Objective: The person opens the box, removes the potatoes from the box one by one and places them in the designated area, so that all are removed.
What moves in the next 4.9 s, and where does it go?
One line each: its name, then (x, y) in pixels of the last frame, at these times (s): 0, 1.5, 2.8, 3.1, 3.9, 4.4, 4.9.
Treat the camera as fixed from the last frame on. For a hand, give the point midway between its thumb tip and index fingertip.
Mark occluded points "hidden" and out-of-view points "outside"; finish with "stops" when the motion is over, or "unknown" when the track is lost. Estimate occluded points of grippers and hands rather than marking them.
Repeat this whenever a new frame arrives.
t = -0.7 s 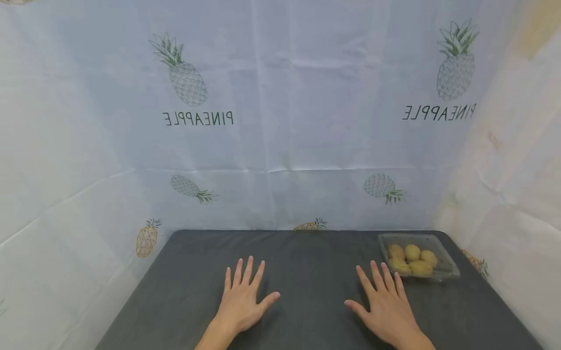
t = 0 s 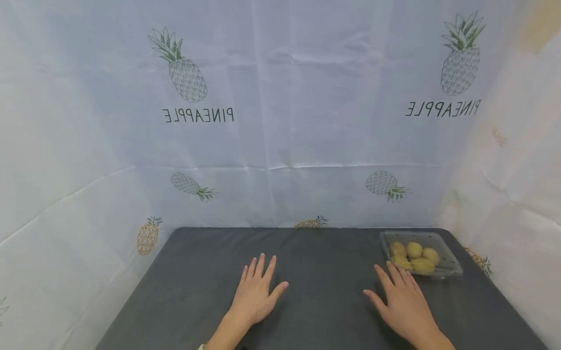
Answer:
clear plastic clamshell box: (420, 254) (420, 254) (414, 255) (411, 254) (388, 253) (368, 252) (345, 252)
yellow potato: (422, 265) (422, 265) (418, 267) (415, 267) (392, 266) (371, 265) (347, 265)
yellow potato: (401, 263) (401, 263) (397, 266) (393, 265) (372, 263) (351, 261) (327, 260)
yellow potato: (414, 250) (414, 250) (408, 251) (406, 251) (387, 250) (368, 249) (345, 249)
left hand: (280, 273) (352, 251) (388, 254) (393, 255) (372, 255) (350, 253) (326, 253)
right hand: (372, 284) (444, 259) (442, 260) (441, 261) (419, 262) (395, 259) (370, 259)

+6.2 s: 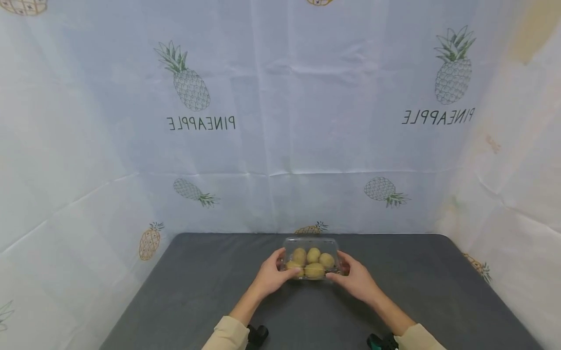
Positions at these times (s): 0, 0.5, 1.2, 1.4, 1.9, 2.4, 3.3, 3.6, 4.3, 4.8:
right hand: (334, 266) (331, 269) (323, 266) (323, 265) (323, 263) (324, 261) (335, 243) (337, 236) (338, 229) (337, 231)

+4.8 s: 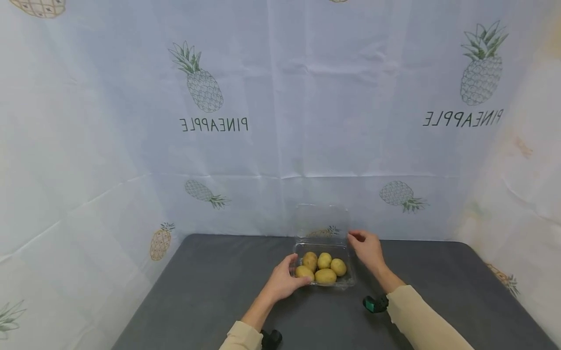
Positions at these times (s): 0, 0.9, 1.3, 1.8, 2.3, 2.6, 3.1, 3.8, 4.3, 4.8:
yellow potato: (325, 277) (325, 277) (325, 277) (325, 277) (325, 277) (325, 276) (324, 274) (341, 266) (359, 260) (365, 254)
right hand: (351, 236) (346, 244) (337, 257) (327, 269) (322, 276) (319, 277) (322, 274) (339, 266) (360, 259) (367, 253)

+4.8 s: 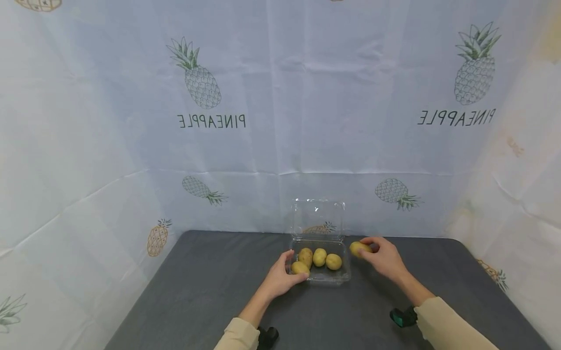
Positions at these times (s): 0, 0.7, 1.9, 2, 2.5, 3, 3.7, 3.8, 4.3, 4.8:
right hand: (362, 250) (362, 252) (357, 248) (354, 247) (340, 249) (328, 251) (310, 261) (308, 263) (302, 269) (299, 271)

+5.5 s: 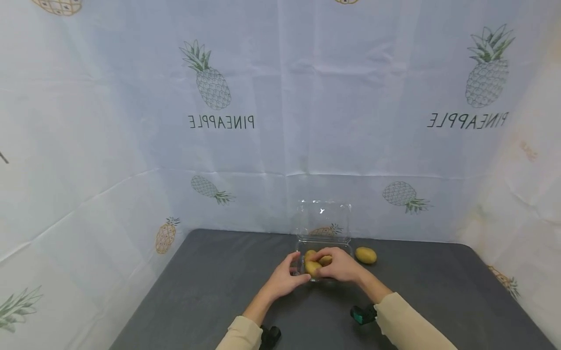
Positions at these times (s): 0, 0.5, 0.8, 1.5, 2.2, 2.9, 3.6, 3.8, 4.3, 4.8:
yellow potato: (314, 268) (328, 265) (341, 260) (371, 254) (388, 254) stops
right hand: (313, 270) (328, 265) (341, 259) (373, 253) (389, 256) (388, 259) (377, 251) (368, 251) (349, 245) (334, 248)

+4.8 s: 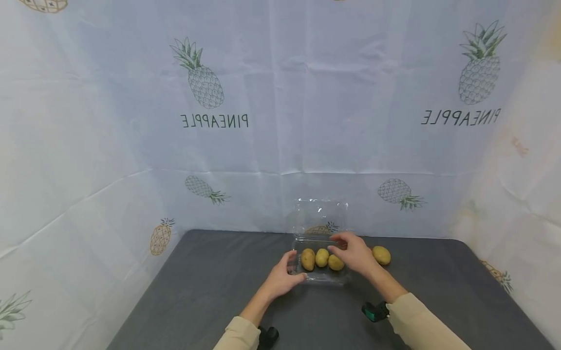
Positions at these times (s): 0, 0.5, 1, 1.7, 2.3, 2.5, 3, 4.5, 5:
yellow potato: (322, 258) (322, 258) (322, 258) (323, 257) (333, 257) (339, 257) (356, 257) (369, 270) (374, 272)
right hand: (330, 246) (322, 251) (318, 258) (318, 260) (328, 261) (335, 261) (353, 260) (369, 273) (371, 272)

